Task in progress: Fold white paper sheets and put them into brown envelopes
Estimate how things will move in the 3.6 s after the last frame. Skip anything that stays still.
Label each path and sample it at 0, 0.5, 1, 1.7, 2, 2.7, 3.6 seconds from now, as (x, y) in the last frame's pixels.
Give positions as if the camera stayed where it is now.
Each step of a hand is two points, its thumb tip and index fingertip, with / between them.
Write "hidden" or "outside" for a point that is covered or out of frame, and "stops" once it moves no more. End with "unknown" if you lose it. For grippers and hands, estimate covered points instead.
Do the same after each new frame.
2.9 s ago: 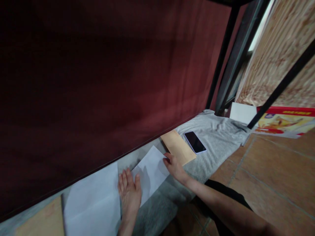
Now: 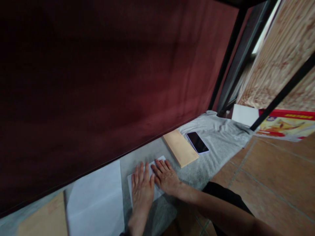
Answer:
left hand: (151, 176)/(147, 165) (150, 180)/(150, 171) (150, 188)/(148, 176) (150, 188)/(147, 176) (149, 188)/(147, 177) (148, 189)/(147, 177) (147, 187)/(141, 176)

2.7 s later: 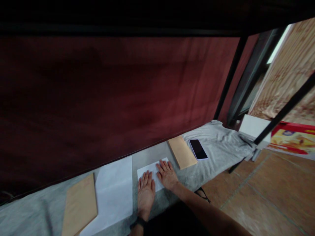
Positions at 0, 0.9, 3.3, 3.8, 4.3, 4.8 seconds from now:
folded white paper sheet: (154, 176) (154, 177) (153, 181) (154, 180) (157, 183) (158, 182)
right hand: (157, 174)/(157, 166) (159, 176)/(160, 166) (160, 197)/(156, 188) (163, 209)/(158, 192) (172, 201)/(163, 194) (170, 203)/(162, 194)

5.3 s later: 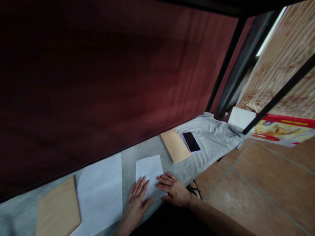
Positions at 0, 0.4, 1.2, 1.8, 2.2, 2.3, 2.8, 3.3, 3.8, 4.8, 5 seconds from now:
left hand: (150, 197)/(150, 181) (138, 201)/(147, 189) (132, 210)/(145, 187) (135, 211)/(145, 187) (135, 212)/(145, 187) (135, 212)/(146, 188) (136, 210)/(145, 187) (138, 208)/(146, 187) (142, 201)/(146, 187) (132, 207)/(147, 187) (149, 207)/(157, 186)
right hand: (163, 199)/(156, 187) (166, 193)/(156, 188) (172, 197)/(159, 188) (151, 181)/(146, 174) (141, 180)/(137, 173) (142, 177)/(138, 170) (136, 174)/(134, 168) (168, 182)/(159, 178) (168, 188)/(161, 184) (169, 189)/(159, 182) (168, 192)/(159, 182)

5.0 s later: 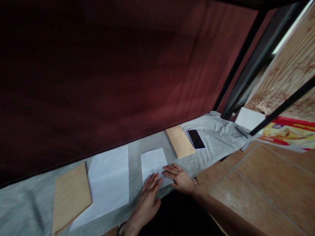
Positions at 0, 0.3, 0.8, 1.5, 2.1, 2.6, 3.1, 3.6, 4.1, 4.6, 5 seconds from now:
folded white paper sheet: (155, 168) (155, 168) (155, 168) (153, 171) (155, 169) (152, 160) (154, 168) stops
left hand: (153, 196)/(161, 178) (159, 188)/(157, 174) (156, 181)/(158, 172) (150, 162)/(147, 154) (145, 192)/(151, 180) (136, 174)/(130, 167) (139, 176)/(134, 166) (139, 178)/(138, 170) (158, 169)/(154, 160) (152, 170)/(147, 161) (149, 168)/(140, 162)
right hand: (170, 184)/(162, 175) (170, 185)/(162, 175) (170, 185)/(162, 175) (168, 186)/(162, 175) (169, 184)/(162, 175) (168, 165)/(164, 167) (172, 169)/(171, 162) (154, 175)/(153, 165) (156, 175)/(153, 165) (159, 167)/(158, 159) (162, 166)/(160, 157)

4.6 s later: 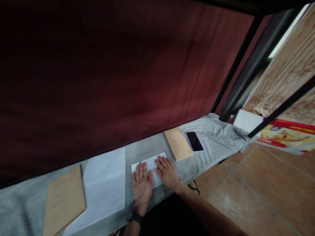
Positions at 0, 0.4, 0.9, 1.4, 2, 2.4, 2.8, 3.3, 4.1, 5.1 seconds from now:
folded white paper sheet: (151, 172) (151, 172) (151, 173) (152, 172) (151, 171) (153, 156) (154, 173) (155, 176) (154, 178) (154, 173)
left hand: (150, 173)/(144, 164) (147, 171)/(138, 164) (155, 181)/(151, 170) (156, 181)/(150, 169) (156, 181)/(150, 170) (148, 178)/(142, 167) (137, 182)/(138, 176) (147, 182)/(146, 173) (148, 174)/(149, 166) (145, 196)/(147, 190)
right hand: (157, 170)/(156, 161) (160, 168)/(159, 159) (160, 168)/(159, 159) (172, 176)/(171, 166) (171, 170)/(170, 171) (172, 159)/(168, 158) (168, 190)/(161, 189) (170, 193)/(162, 186) (170, 194)/(162, 187) (168, 184)/(167, 184)

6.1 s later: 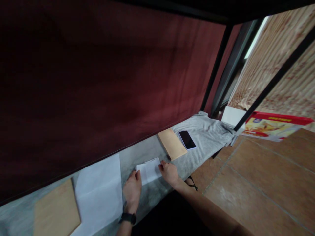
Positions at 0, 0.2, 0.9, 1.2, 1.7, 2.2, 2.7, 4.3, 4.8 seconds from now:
folded white paper sheet: (149, 171) (149, 171) (148, 171) (149, 170) (148, 170) (148, 170) (149, 169) (147, 169) (149, 165)
left hand: (138, 172)/(137, 175) (138, 172)/(137, 175) (138, 172)/(136, 173) (138, 171)/(136, 173) (138, 171)/(136, 173) (138, 171)/(136, 172) (146, 173)/(144, 166) (138, 176)/(133, 165) (142, 173)/(139, 168)
right hand: (160, 166)/(160, 165) (160, 166)/(161, 162) (153, 174)/(152, 164) (153, 174)/(153, 164) (152, 173)/(153, 163) (152, 172)/(153, 162) (153, 173)/(153, 162) (148, 185)/(149, 171) (153, 166)/(147, 168)

